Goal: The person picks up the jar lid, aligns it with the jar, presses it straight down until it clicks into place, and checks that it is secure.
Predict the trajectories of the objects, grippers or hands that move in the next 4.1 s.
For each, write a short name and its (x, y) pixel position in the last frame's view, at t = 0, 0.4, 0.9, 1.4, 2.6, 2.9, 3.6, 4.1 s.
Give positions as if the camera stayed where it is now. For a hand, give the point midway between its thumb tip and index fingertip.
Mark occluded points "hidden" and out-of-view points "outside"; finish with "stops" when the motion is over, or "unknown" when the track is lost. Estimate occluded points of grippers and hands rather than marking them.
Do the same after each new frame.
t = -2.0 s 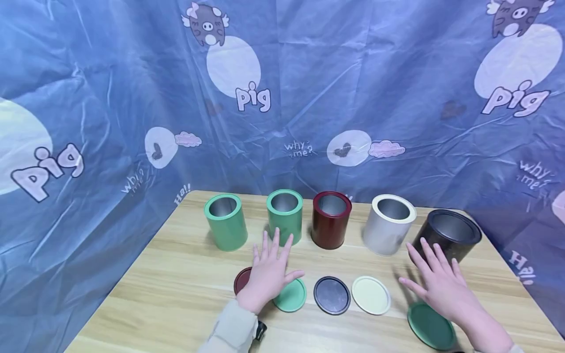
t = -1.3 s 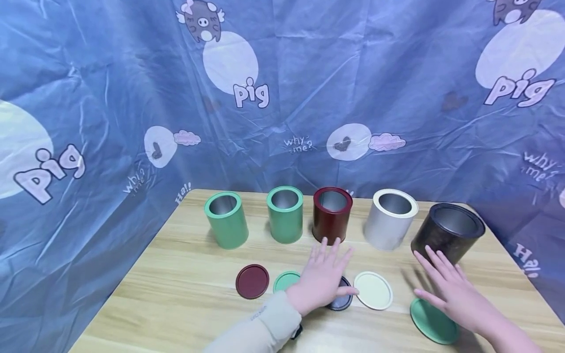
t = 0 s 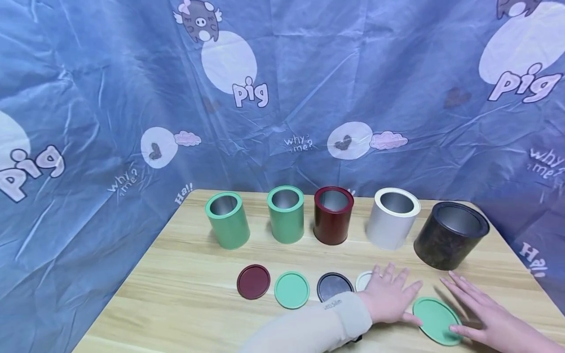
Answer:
green round lid: (437, 321) (437, 321) (437, 321) (437, 321) (438, 319) (438, 319) (437, 316) (437, 308)
right hand: (455, 308) (461, 316) (461, 321) (458, 325) unknown

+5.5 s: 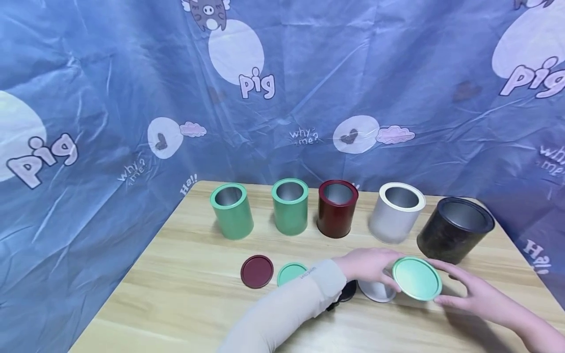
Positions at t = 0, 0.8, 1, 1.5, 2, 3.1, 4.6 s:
green round lid: (417, 278) (388, 265) (378, 260) (346, 249) (316, 238) (266, 217) (240, 196)
left hand: (415, 278) (386, 264) (374, 259) (342, 248) (311, 240) (260, 219) (233, 199)
right hand: (441, 283) (410, 270) (399, 265) (365, 249) (334, 239) (285, 214) (254, 194)

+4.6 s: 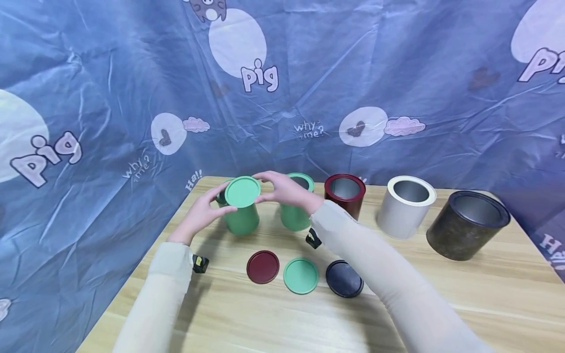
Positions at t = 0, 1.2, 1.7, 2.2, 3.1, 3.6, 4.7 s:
green round lid: (243, 192) (231, 188) (232, 190) stops
left hand: (236, 195) (225, 191) stops
right hand: (257, 190) (245, 187) stops

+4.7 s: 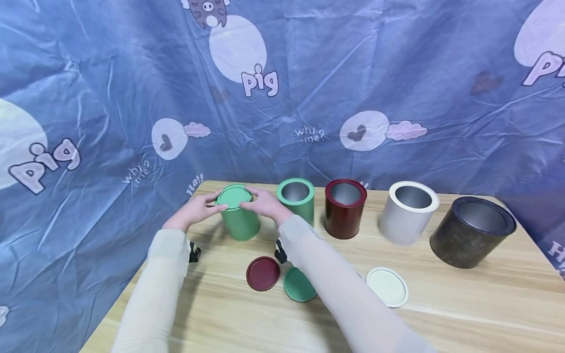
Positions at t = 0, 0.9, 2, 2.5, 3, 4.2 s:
left hand: (228, 198) (227, 198) (229, 197) (242, 206) (261, 223) (292, 260)
right hand: (244, 195) (244, 195) (250, 201) (260, 219) (282, 237) (312, 265)

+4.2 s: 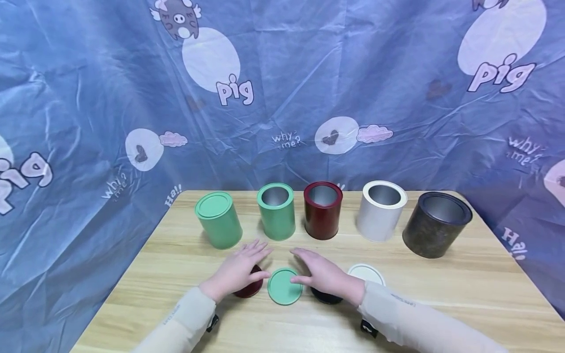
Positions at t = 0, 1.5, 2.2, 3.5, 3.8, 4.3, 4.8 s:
green round lid: (285, 286) (285, 285) (281, 290) (280, 290) (282, 288) (282, 282) (282, 275)
left hand: (275, 265) (281, 287) (276, 291) (276, 291) (277, 290) (277, 283) (277, 277)
right hand: (296, 267) (302, 286) (298, 292) (298, 291) (299, 290) (298, 282) (299, 276)

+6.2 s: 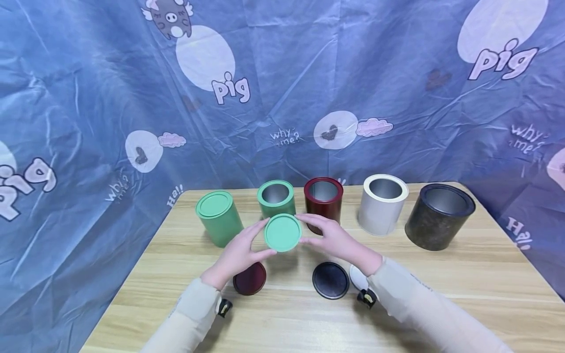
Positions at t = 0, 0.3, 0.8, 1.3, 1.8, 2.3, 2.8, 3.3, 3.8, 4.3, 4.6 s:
green round lid: (282, 232) (281, 225) (280, 213) (277, 200) (278, 189) (276, 184) (277, 185) (278, 188) stops
left hand: (277, 237) (275, 229) (275, 216) (272, 203) (272, 191) (272, 186) (273, 187) (274, 189) (273, 191) stops
right hand: (303, 230) (301, 224) (299, 213) (294, 199) (293, 188) (292, 183) (293, 183) (294, 187) (293, 190) stops

